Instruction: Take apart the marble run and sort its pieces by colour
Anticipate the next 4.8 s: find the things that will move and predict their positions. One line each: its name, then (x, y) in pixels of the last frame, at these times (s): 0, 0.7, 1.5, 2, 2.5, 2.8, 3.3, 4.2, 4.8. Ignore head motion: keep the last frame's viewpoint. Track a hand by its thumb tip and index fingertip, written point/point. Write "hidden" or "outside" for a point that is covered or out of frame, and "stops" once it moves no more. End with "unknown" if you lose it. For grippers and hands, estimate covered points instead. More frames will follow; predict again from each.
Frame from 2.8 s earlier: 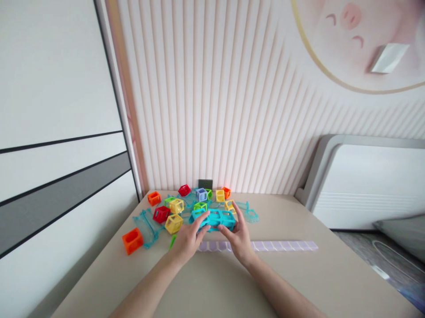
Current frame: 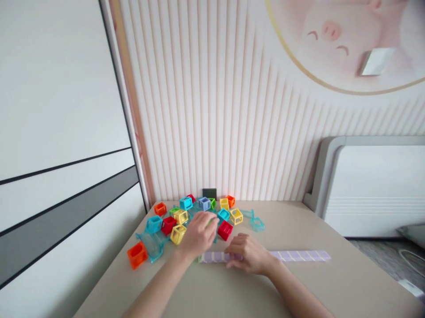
lilac and white snake puzzle: (267, 255) (268, 242) (257, 234) (250, 231) (247, 232) (239, 232) (230, 242) (226, 253) (226, 252)
left hand: (212, 223)/(219, 218) (213, 244)/(221, 237) (217, 242)/(222, 231) (216, 234)/(217, 224) (222, 234)/(225, 238) (219, 234)/(219, 234) (213, 235)/(214, 221) (209, 231)/(211, 225) (222, 246)/(223, 235)
right hand: (225, 262)/(224, 256) (233, 241)/(231, 240) (246, 237)/(253, 236) (236, 231)/(243, 232) (236, 232)/(238, 227) (232, 235)/(240, 237) (226, 246)/(232, 254) (230, 265)/(231, 256) (229, 262)/(232, 259)

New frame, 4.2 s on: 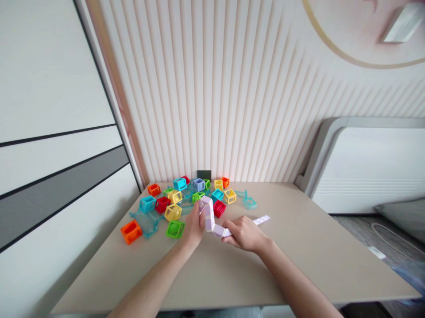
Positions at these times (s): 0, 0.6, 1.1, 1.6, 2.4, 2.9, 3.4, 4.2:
lilac and white snake puzzle: (219, 230) (220, 229) (222, 224) (214, 203) (211, 209) (212, 219) (213, 226) (215, 219)
left hand: (203, 210)/(205, 204) (216, 224)/(217, 213) (218, 225)/(221, 219) (209, 214)/(212, 214) (210, 210)/(208, 202) (208, 213)/(210, 201) (211, 225)/(217, 217) (221, 223)/(221, 221)
right hand: (223, 240)/(225, 232) (222, 238)/(225, 234) (225, 219)/(227, 219) (229, 210)/(227, 221) (223, 219)/(224, 215) (219, 236)/(225, 242) (228, 238)/(236, 256) (235, 216)/(238, 232)

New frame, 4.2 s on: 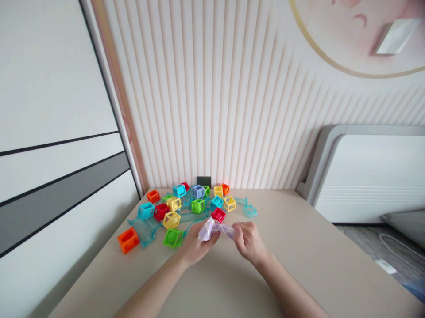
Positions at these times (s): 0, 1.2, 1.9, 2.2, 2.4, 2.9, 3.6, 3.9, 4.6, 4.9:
lilac and white snake puzzle: (214, 228) (213, 235) (213, 231) (213, 233) (215, 233) (212, 223) (205, 209) (214, 225) (214, 235) (218, 242)
left hand: (219, 232)/(220, 230) (208, 239)/(212, 238) (211, 232)/(216, 228) (215, 232)/(216, 225) (216, 231)/(215, 223) (215, 224)/(216, 223) unknown
right hand: (234, 225)/(237, 242) (226, 235)/(232, 243) (226, 224)/(230, 240) (231, 218)/(231, 243) (232, 214)/(227, 239) (227, 217)/(218, 220) (218, 227)/(220, 238) (219, 226)/(217, 251) (225, 244)/(231, 253) (233, 258)/(233, 262)

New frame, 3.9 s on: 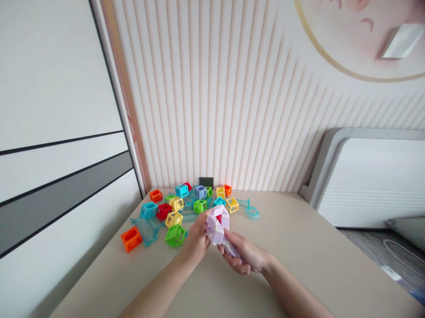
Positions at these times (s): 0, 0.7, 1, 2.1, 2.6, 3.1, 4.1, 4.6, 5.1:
lilac and white snake puzzle: (217, 226) (217, 237) (221, 243) (234, 239) (235, 234) (226, 235) (228, 237) (237, 244) (230, 222)
left hand: (212, 227)/(212, 213) (211, 236)/(218, 233) (221, 244)/(221, 243) (223, 261)/(226, 258) (226, 257)/(216, 244) (218, 232)/(212, 229) (212, 229)/(210, 229) (219, 241)/(221, 242) (216, 231)/(217, 229)
right hand: (222, 227)/(220, 253) (228, 245)/(234, 255) (237, 260)/(236, 264) (234, 210)/(235, 220) (238, 210)/(234, 216) (223, 241)/(227, 245) (228, 232)/(241, 249) (218, 212)/(228, 219) unknown

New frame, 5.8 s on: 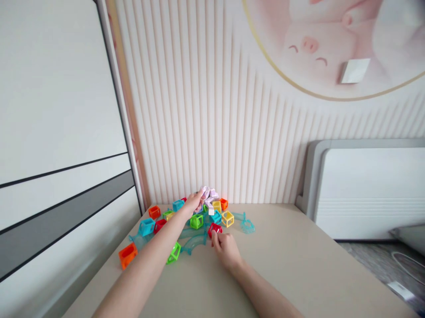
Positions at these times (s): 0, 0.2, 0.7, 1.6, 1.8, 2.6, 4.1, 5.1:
left hand: (204, 186)/(204, 198) (208, 184)/(206, 196) (207, 207)/(207, 212) (216, 265)/(217, 269) (216, 265)/(217, 268) (217, 264)/(218, 268) (216, 265)/(217, 269) (213, 255)/(219, 247)
right hand: (212, 230)/(212, 249) (211, 230)/(212, 249) (215, 227)/(215, 245) (229, 218)/(229, 234) (231, 217)/(231, 233) (225, 222)/(221, 226) (216, 229)/(214, 224) (219, 223)/(211, 227)

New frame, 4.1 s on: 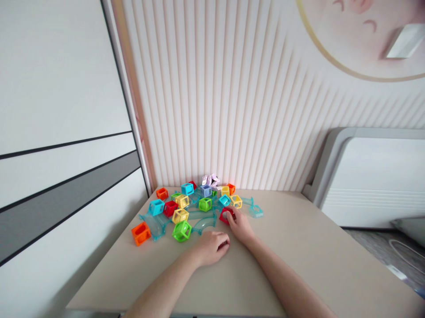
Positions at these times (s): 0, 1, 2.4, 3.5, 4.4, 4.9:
red cube block: (226, 216) (228, 217) (222, 209) (224, 206) (216, 213) (215, 213)
left hand: (227, 245)/(228, 249) (225, 237)/(230, 229) (217, 226)/(219, 209) (205, 212)/(209, 203) (171, 206)/(172, 199) (173, 203)/(173, 200)
right hand: (227, 212)/(224, 208) (231, 208)/(222, 210) (224, 217)/(225, 208) (226, 212)/(226, 208) (219, 217)/(219, 214) (219, 217)/(219, 214)

